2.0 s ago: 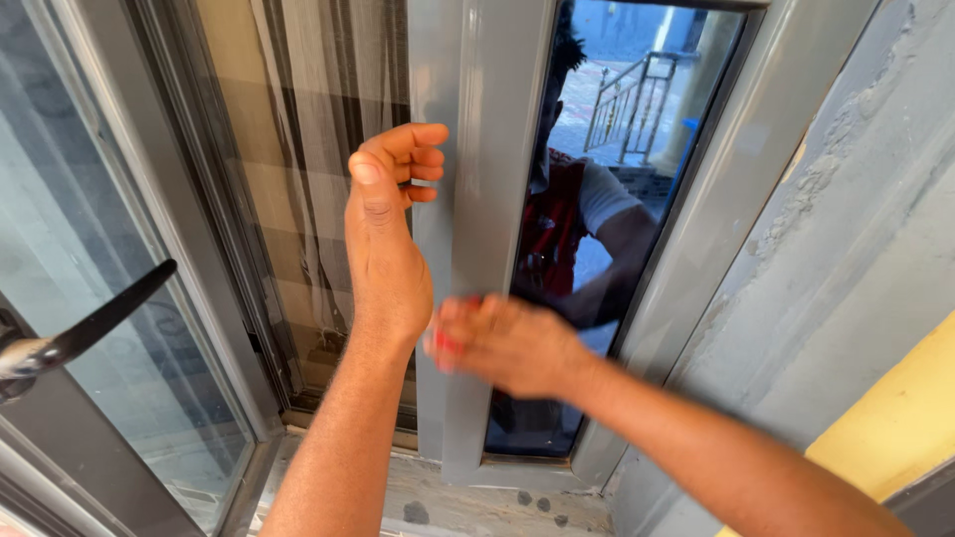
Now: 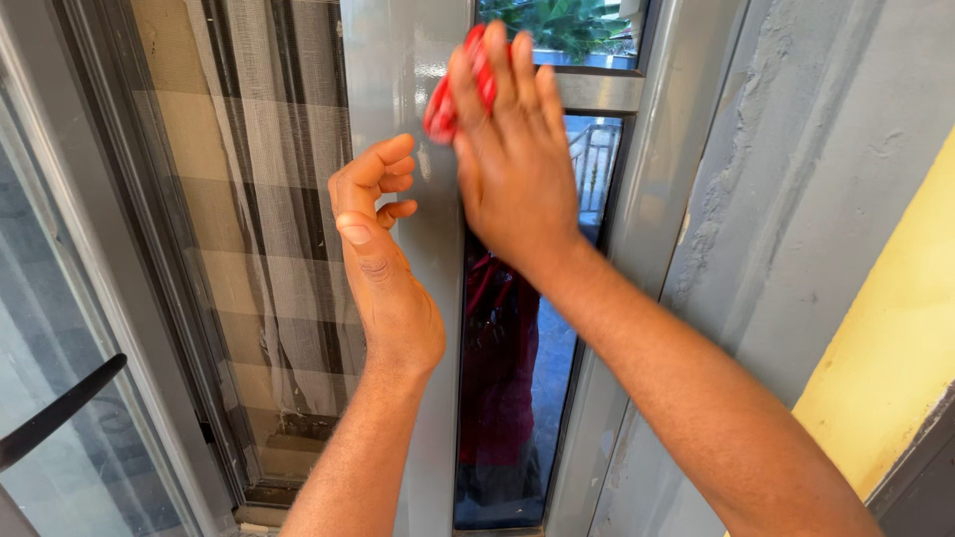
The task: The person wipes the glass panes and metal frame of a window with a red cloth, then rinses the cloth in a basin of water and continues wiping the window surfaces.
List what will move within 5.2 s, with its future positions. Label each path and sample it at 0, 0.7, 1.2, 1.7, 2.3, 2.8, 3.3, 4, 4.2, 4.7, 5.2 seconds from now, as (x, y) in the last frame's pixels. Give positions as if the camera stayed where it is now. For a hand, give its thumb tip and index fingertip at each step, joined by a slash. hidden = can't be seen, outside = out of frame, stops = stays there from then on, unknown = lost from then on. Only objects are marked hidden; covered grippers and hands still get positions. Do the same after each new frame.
red striped cloth: (463, 87) (456, 41) (649, 156) (628, 216) (575, 273) (507, 279) (481, 432) (480, 386) (536, 273) (463, 419) (505, 400)
left hand: (344, 226)/(407, 151) (394, 255)/(452, 190) (538, 257)/(586, 206) (549, 277)/(594, 224) (497, 318)/(551, 268) (419, 349)/(485, 298) (389, 378)/(460, 314) (367, 402)/(440, 336) (372, 400)/(444, 334) (356, 448)/(431, 384) (377, 471)/(448, 427)
right hand: (460, 128)/(463, 46) (476, 50)/(489, 50) (615, 195)/(663, 141) (568, 284)/(627, 228) (532, 347)/(583, 289) (503, 300)/(508, 267) (457, 476)/(477, 410) (446, 423)/(457, 365) (487, 319)/(527, 262) (459, 456)/(436, 423) (504, 439)/(496, 412)

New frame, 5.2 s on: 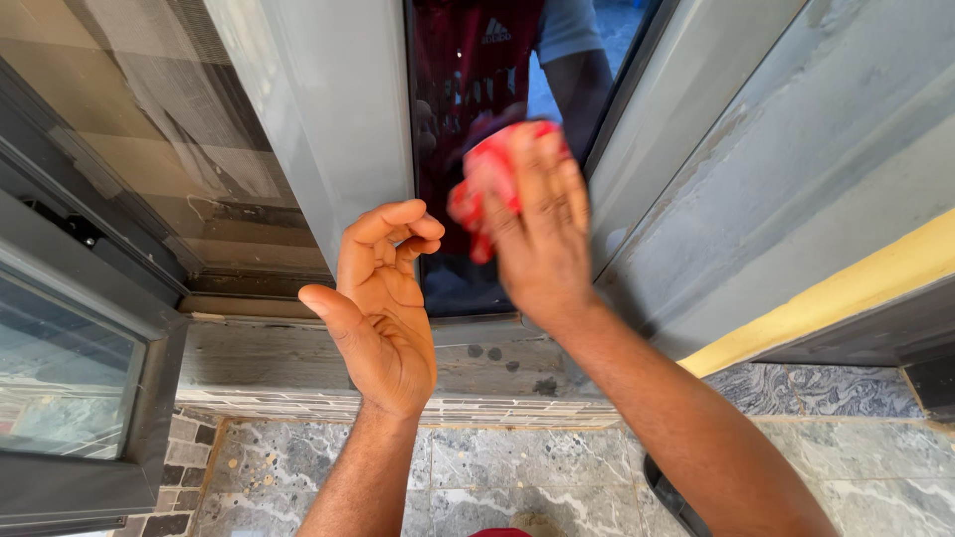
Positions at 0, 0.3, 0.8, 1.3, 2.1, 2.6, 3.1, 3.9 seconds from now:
red striped cloth: (500, 176) (471, 296) (455, 283) (486, 297) (477, 305) (434, 330) (464, 333) (349, 284)
left hand: (296, 298)/(415, 221) (300, 302)/(414, 226) (345, 296)/(446, 234) (401, 315)/(481, 297) (377, 326)/(454, 313) (317, 334)/(401, 309) (259, 327)/(346, 287) (179, 341)/(277, 281)
right hand: (494, 228)/(486, 194) (480, 309)/(468, 295) (456, 308)/(446, 293) (478, 335)/(473, 323) (476, 341)/(467, 321) (428, 359)/(422, 352) (467, 351)/(458, 338) (368, 334)/(347, 301)

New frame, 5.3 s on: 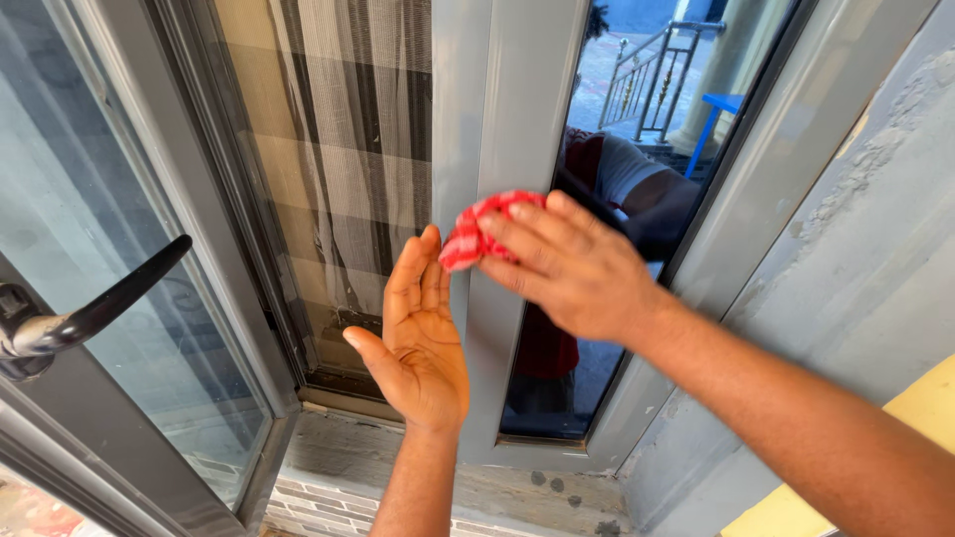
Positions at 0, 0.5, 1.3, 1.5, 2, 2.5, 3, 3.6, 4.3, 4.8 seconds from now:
red striped cloth: (485, 227) (471, 230) (470, 130) (450, 167) (475, 91) outside outside outside outside outside
left hand: (343, 333)/(415, 241) (338, 318)/(409, 227) (321, 312)/(396, 208) (336, 295)/(411, 184) (356, 246)/(434, 111) (359, 117)/outside outside outside outside outside
right hand: (525, 284)/(491, 267) (516, 288)/(487, 273) (532, 170)/(471, 168) (518, 216)/(474, 192) (516, 147)/(462, 101) (532, 97)/(472, 1) outside unknown

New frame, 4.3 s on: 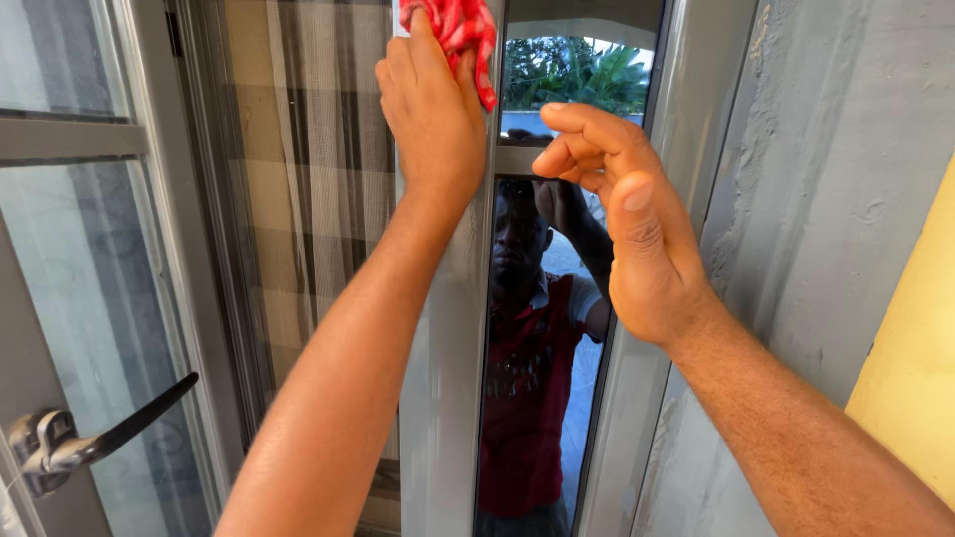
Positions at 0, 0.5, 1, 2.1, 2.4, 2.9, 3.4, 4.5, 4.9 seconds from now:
red striped cloth: (455, 36) (504, 34) (461, 206) (647, 138) (662, 208) (624, 385) (645, 270) (636, 304) (632, 300)
left hand: (469, 54)/(424, 9) (481, 15)/(495, 36) (493, 235)/(442, 181) (711, 167)/(684, 77) (710, 241)/(697, 169) (655, 411)/(642, 369) (692, 303)/(662, 246) (680, 362)/(687, 310) (675, 358)/(665, 289)
right hand: (643, 185)/(561, 128) (634, 203)/(553, 144) (623, 220)/(544, 155) (914, 199)/(769, 97) (953, 251)/(814, 135) (899, 280)/(780, 171) (869, 276)/(750, 158) (843, 300)/(744, 198) (858, 335)/(760, 234)

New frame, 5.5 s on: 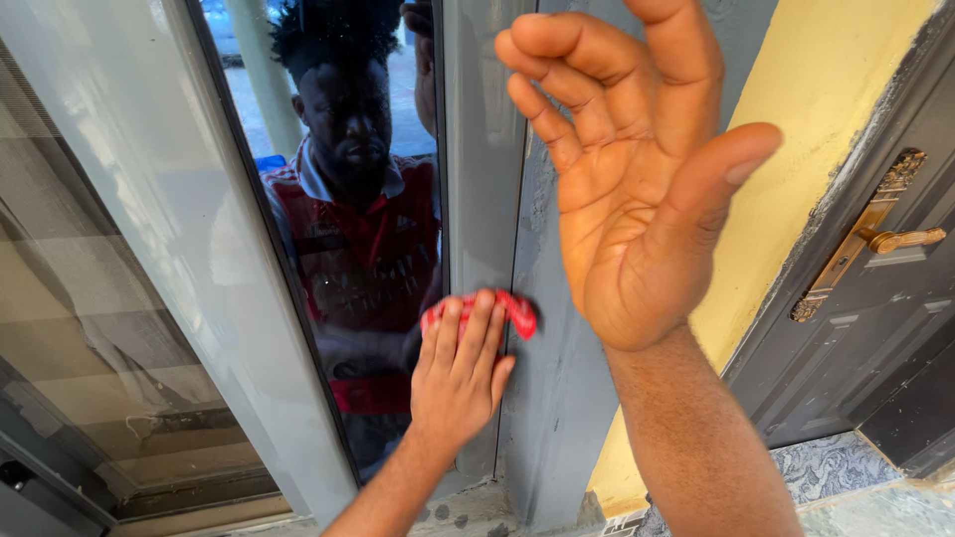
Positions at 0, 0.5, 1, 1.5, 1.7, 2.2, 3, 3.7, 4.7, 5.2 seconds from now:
red striped cloth: (480, 315) (472, 222) (325, 96) (351, 313) (309, 224) (288, 336) (134, 325) (105, 237) outside outside
gray window sash with dark reflective panes: (351, 149) (351, 149) (351, 149) (351, 149) (351, 149) (351, 149) (351, 149) (351, 149) (296, 196) (289, 180)
left hand: (511, 355)/(497, 303) (522, 280)/(500, 203) (429, 172)/(325, 40) (389, 367)/(356, 286) (344, 263)/(309, 183) (332, 348)/(277, 302) outside outside/(27, 251) outside outside
right hand: (770, 185)/(632, 46) (724, 244)/(597, 94) (669, 261)/(540, 99) (589, 263)/(444, 106) (497, 301)/(370, 148) (432, 305)/(332, 187) (117, 420)/(56, 357) (89, 354)/outside outside outside

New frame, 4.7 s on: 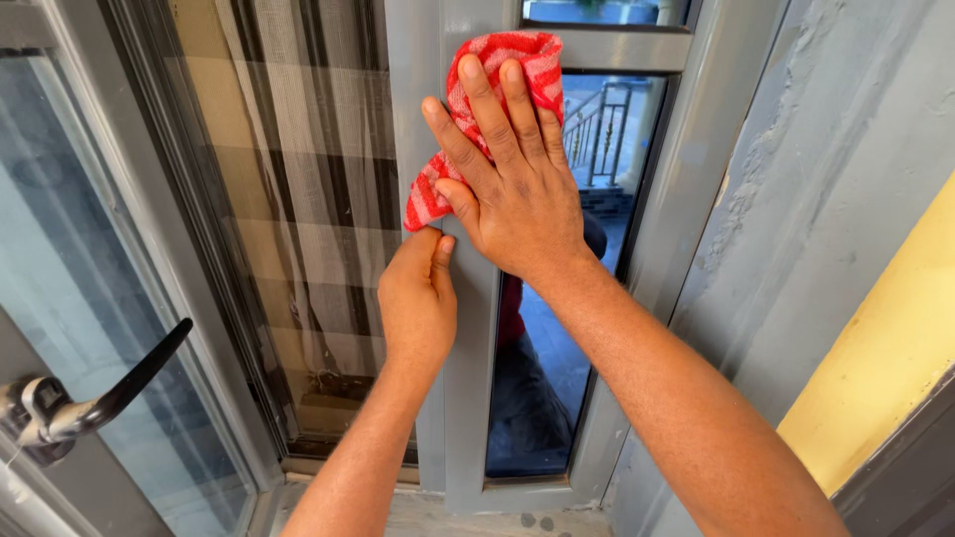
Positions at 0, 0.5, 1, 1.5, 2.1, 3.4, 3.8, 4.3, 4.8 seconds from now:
red striped cloth: (489, 112) (491, 89) outside outside outside (638, 9) (655, 83) (622, 20) (660, 147)
gray window sash with dark reflective panes: (570, 224) (566, 212) (573, 241) (564, 177) (603, 163) (618, 147) (629, 135) (670, 120) (670, 126)
left hand: (448, 239)/(443, 254) (451, 223)/(446, 238) (443, 216)/(446, 227) outside outside outside outside outside outside
right hand: (436, 184)/(429, 108) (443, 137)/(434, 61) (426, 44)/outside (447, 35)/outside outside (598, 48)/outside (623, 124)/(662, 54) (586, 61)/outside (624, 184)/(659, 131)

